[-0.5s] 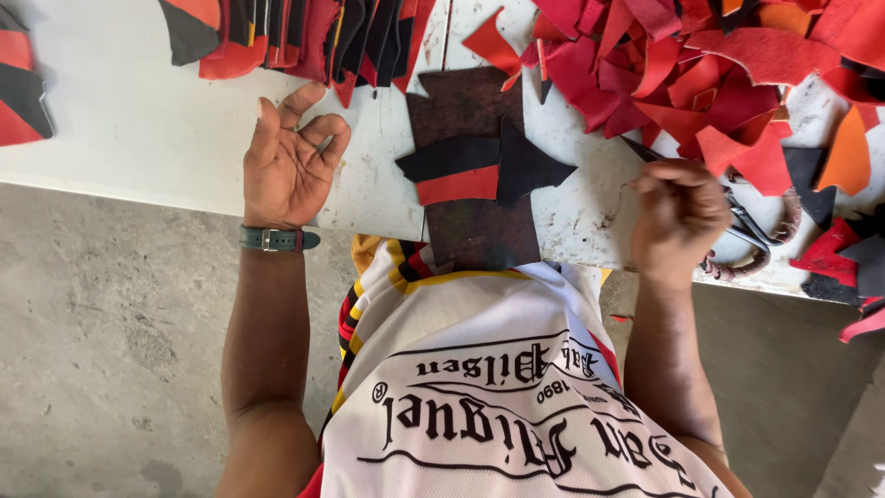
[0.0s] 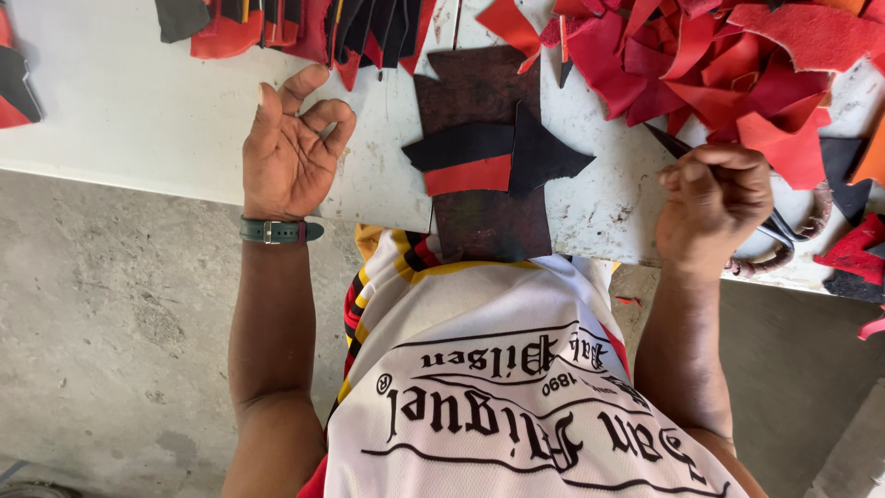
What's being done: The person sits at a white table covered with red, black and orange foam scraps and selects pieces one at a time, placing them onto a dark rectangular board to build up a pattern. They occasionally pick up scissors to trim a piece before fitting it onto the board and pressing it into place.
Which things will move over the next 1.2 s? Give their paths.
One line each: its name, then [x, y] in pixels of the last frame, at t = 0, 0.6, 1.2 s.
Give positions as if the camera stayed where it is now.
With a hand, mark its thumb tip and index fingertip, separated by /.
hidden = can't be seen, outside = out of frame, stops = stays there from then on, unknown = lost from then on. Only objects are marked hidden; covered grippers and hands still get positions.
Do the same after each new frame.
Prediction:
black pointed foam piece: [543, 154] [594, 184] [612, 186]
left hand: [257, 94]/[314, 79] [551, 108]/[568, 67] outside
right hand: [689, 161]/[698, 156] [617, 219]/[624, 198] [665, 65]/outside

